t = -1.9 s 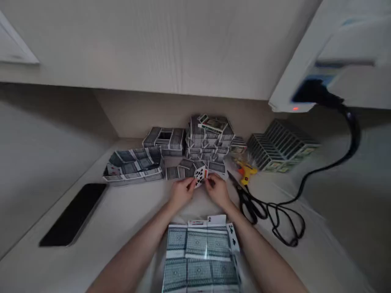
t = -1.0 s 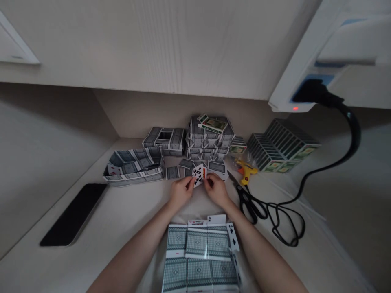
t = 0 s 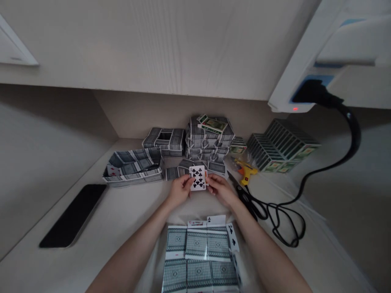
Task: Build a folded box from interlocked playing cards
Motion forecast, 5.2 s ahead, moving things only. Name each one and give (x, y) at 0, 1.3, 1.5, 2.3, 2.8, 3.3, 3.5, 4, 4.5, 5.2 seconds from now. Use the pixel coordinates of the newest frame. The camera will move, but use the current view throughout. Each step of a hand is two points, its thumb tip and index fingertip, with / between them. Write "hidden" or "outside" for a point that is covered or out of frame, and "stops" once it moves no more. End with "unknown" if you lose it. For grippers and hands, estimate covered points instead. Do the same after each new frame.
ten of spades playing card pair: (197, 178) (194, 185) (194, 185) (194, 186) (199, 182) (199, 184) stops
left hand: (195, 180)/(192, 188) (203, 185)/(197, 181) (204, 185)/(198, 183) (199, 179)/(199, 180) (194, 178)/(195, 175) stops
right hand: (207, 179)/(205, 181) (196, 190)/(200, 189) (195, 190)/(198, 192) (195, 189)/(201, 195) (202, 181)/(204, 188) (204, 180)/(202, 181) stops

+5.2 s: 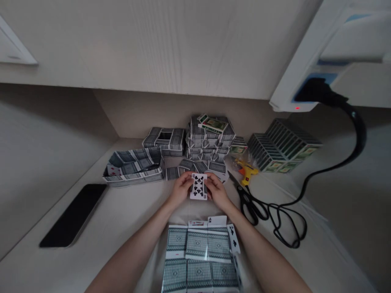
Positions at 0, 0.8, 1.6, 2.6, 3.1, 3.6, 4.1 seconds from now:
right hand: (204, 180)/(203, 178) (204, 183)/(203, 181) (204, 178)/(202, 192) (197, 185)/(193, 187) stops

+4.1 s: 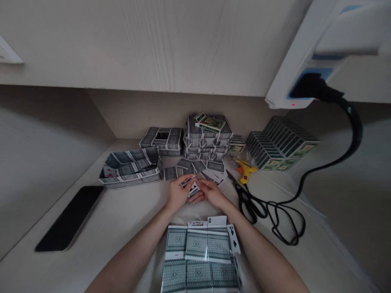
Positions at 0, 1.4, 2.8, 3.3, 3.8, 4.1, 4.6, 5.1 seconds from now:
ten of spades playing card pair: (193, 188) (198, 184) stops
left hand: (195, 180)/(195, 177) (194, 181)/(195, 179) (193, 184)/(192, 187) (194, 186)/(193, 188) (194, 186)/(194, 189) (194, 184)/(193, 187) (196, 184)/(196, 187) (197, 184)/(199, 183)
right hand: (196, 183)/(194, 187) (202, 179)/(201, 179) (200, 186)/(196, 186) (200, 186)/(197, 186) (200, 187)/(196, 187) (203, 183)/(202, 182) stops

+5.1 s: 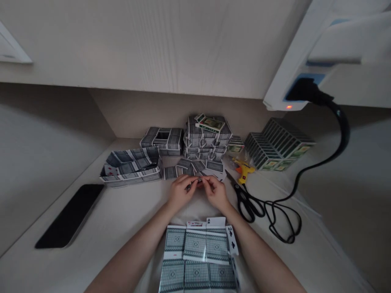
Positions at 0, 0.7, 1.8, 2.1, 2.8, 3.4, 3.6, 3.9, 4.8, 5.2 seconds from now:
ten of spades playing card pair: (198, 182) (196, 185) (197, 184) (197, 186) (197, 187) (195, 188) (194, 189) (194, 191) (197, 182) (198, 185)
left hand: (196, 183)/(198, 182) (197, 184)/(197, 186) (197, 182)/(197, 184) (197, 181)/(198, 182) (197, 181)/(198, 182) (193, 177)/(191, 186) (194, 177)/(191, 187) (195, 176)/(192, 186) (194, 178)/(196, 177) (196, 180)/(197, 172)

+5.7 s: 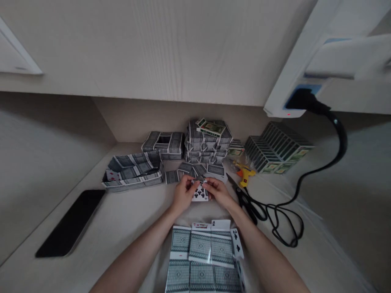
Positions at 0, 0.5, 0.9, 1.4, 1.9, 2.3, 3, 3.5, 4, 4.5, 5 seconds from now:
ten of spades playing card pair: (200, 191) (199, 191) (198, 192) (200, 188) (199, 188) (199, 191) (200, 185) (194, 188) (195, 184) (195, 185) (195, 189)
left hand: (198, 183)/(195, 182) (197, 182)/(194, 182) (197, 182)/(194, 183) (199, 185)/(198, 178) (201, 185)/(197, 178) (201, 186)/(197, 174) (200, 188)/(196, 188) (196, 183)/(196, 178) (191, 181)/(193, 177) (190, 180)/(193, 179) (190, 182)/(192, 183)
right hand: (203, 185)/(201, 185) (202, 187)/(200, 184) (201, 188)/(200, 183) (204, 183)/(203, 179) (207, 182)/(205, 181) (205, 182)/(204, 184) (207, 181)/(205, 173) (197, 194)/(198, 185) (200, 184)/(201, 181) (201, 182)/(201, 180) (201, 184)/(202, 184)

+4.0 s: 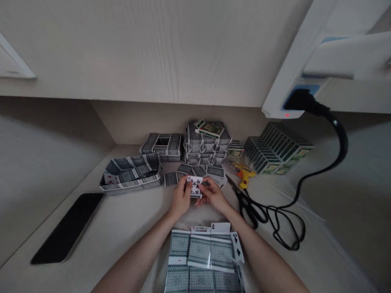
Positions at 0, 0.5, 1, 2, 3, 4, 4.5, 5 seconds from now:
ten of spades playing card pair: (195, 186) (195, 188) (195, 191) (197, 197) (197, 194) (196, 195) stops
left hand: (190, 183)/(192, 179) (190, 182)/(192, 181) (190, 184)/(192, 185) (195, 187)/(195, 190) (197, 184)/(197, 191) (196, 182)/(195, 191) stops
right hand: (200, 186)/(201, 184) (201, 185)/(200, 182) (201, 186)/(201, 186) (199, 186)/(192, 201) (201, 184)/(196, 198) (198, 185)/(191, 200) (198, 186)/(198, 204) (197, 189)/(195, 206)

